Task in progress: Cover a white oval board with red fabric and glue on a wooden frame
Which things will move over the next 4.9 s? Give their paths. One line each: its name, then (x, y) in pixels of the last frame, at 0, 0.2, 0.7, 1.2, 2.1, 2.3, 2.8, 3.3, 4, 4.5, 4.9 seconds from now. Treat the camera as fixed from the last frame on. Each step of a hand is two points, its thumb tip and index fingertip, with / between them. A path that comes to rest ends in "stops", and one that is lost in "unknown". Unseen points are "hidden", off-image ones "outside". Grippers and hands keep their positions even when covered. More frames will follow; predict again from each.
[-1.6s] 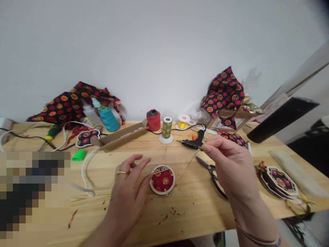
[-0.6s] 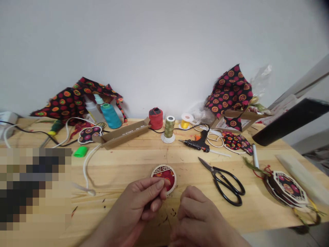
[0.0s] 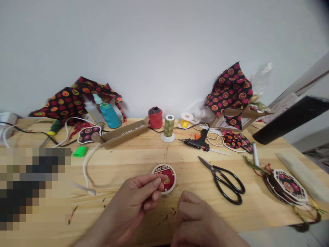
black scissors: (222, 178) (222, 178) (222, 178) (222, 178) (222, 178) (222, 178) (222, 178) (222, 178) (219, 177) (209, 208) (193, 209)
strand of gold thread: (168, 209) (168, 208) (168, 209) (169, 207) (171, 194) (169, 195) (168, 191) (172, 189) (165, 181) (164, 178) (163, 179)
left hand: (166, 181)/(167, 182) (166, 180)/(166, 183) (165, 180)/(166, 184) (165, 179)/(165, 188) (177, 195)/(170, 215) (177, 196)/(170, 218) (172, 186)/(171, 200) (171, 189)/(172, 198) (163, 180)/(164, 190) (164, 176)/(167, 185) (164, 179)/(166, 187)
right hand: outside outside outside outside (171, 191)/(161, 182) (169, 190)/(166, 194) (170, 183)/(169, 189) (175, 171)/(169, 175) (229, 182)/(221, 176) (209, 239)/(201, 218) (189, 233)/(194, 228)

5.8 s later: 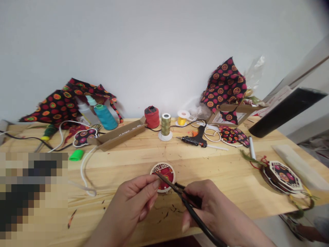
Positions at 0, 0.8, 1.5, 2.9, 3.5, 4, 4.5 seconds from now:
black scissors: (188, 202) (188, 221) (226, 183) (238, 174) stops
strand of gold thread: (160, 179) (157, 175) (155, 173) (165, 189) (175, 186) (161, 158) (158, 160)
left hand: (162, 180)/(167, 186) (158, 176)/(160, 178) (153, 176)/(156, 175) (163, 186)/(162, 195) (171, 186)/(178, 185) (159, 161)/(162, 162) (152, 167)/(157, 165)
right hand: (183, 217)/(182, 226) (192, 239)/(194, 239) (226, 184)/(227, 182) (202, 163)/(199, 166) (188, 171)/(188, 179) (184, 145)/(181, 151) (161, 162)/(159, 163)

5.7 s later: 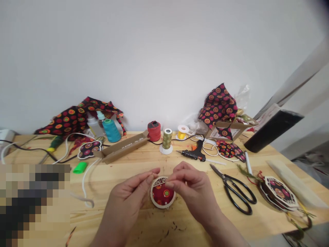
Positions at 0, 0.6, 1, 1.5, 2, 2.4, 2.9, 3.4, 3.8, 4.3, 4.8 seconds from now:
strand of gold thread: (160, 176) (162, 179) (163, 179) (164, 183) (165, 187) (166, 188) (166, 181) (167, 181) (166, 179) (166, 178) (170, 176)
left hand: (156, 177)/(157, 172) (165, 182)/(166, 191) (166, 181)/(167, 190) (167, 186)/(168, 201) (168, 188)/(168, 205) (169, 189)/(169, 207) (165, 184)/(167, 202) (169, 187)/(171, 185) (169, 186)/(171, 188) (165, 185)/(171, 184) (163, 182)/(168, 188)
right hand: (166, 183)/(166, 184) (165, 178)/(163, 177) (167, 181)/(167, 177) (165, 182)/(168, 186) (165, 188)/(164, 183) (165, 186)/(168, 189) (167, 177)/(172, 184) (168, 176)/(171, 181) (170, 174)/(171, 182) (171, 173)/(172, 181) (179, 164)/(179, 172)

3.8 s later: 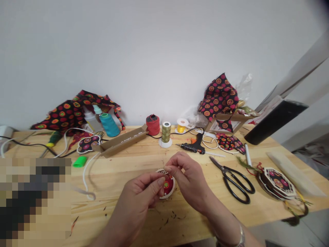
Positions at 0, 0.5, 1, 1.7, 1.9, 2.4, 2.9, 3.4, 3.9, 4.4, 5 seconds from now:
strand of gold thread: (164, 171) (164, 169) (168, 167) (179, 159) (180, 156) (165, 162) (163, 150) (164, 116) (177, 173) (173, 198) (169, 196)
left hand: (167, 177)/(169, 179) (164, 176)/(169, 175) (161, 173)/(166, 179) (161, 161)/(164, 168) (162, 158)/(165, 166) (161, 159)/(167, 165) (156, 151)/(161, 155) (161, 165)/(168, 162) (177, 193)/(178, 206) (175, 196)/(180, 223) (171, 190)/(175, 200)
right hand: (169, 166)/(169, 173) (170, 165)/(170, 172) (177, 156)/(177, 163) (202, 146)/(202, 155) (206, 149)/(198, 147) (167, 167)/(163, 151) (168, 146)/(167, 152) (175, 88)/(173, 92) (191, 143)/(191, 151) (183, 203)/(178, 212) (177, 207)/(170, 207)

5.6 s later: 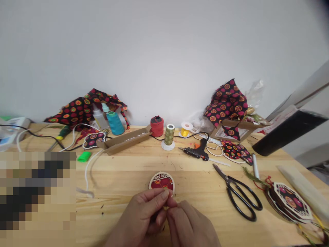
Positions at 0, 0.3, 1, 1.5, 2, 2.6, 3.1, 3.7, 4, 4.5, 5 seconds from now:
black scissors: (238, 190) (238, 190) (238, 190) (238, 190) (238, 190) (233, 188) (219, 202) (189, 213) (188, 212) (189, 213) (229, 205)
strand of gold thread: (169, 199) (168, 196) (170, 196) (169, 198) (168, 193) (177, 207) (177, 207) (170, 207) (171, 208) (171, 209) (178, 206)
left hand: (171, 188)/(174, 205) (170, 188)/(168, 205) (171, 191)/(171, 207) (173, 199)/(169, 221) (171, 193)/(171, 206) (166, 190)/(167, 198) (166, 186)/(169, 193) (169, 194)/(173, 198) (169, 192)/(174, 194) (169, 192)/(173, 196) (162, 186)/(163, 190)
right hand: (174, 212)/(169, 217) (172, 209)/(167, 216) (172, 197)/(162, 201) (167, 197)/(169, 198) (167, 190)/(169, 196) (239, 192)/(236, 181) (215, 218)/(214, 208) (191, 232)/(193, 230) (188, 231)/(189, 232) (191, 231)/(191, 238) (229, 209)/(235, 212)

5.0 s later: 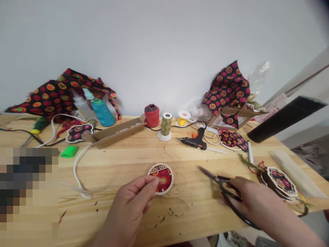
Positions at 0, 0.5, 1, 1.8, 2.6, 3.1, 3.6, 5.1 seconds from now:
black scissors: (227, 192) (226, 176) (235, 183) stops
strand of gold thread: (178, 199) (178, 199) (172, 198) (164, 182) (162, 178) (162, 180) (162, 184) (166, 176)
left hand: (160, 180)/(162, 183) (159, 182)/(162, 185) (158, 182)/(160, 184) (161, 179)/(165, 178) (162, 178)/(166, 179) (163, 180)/(165, 191) (164, 182)/(165, 200) (166, 181)/(168, 192)
right hand: (226, 194)/(231, 196) (222, 177)/(217, 179) (180, 193)/(182, 196) (165, 182)/(168, 189) (167, 181)/(163, 188) (166, 182)/(164, 177) (161, 185)/(160, 180) (170, 168)/(173, 177)

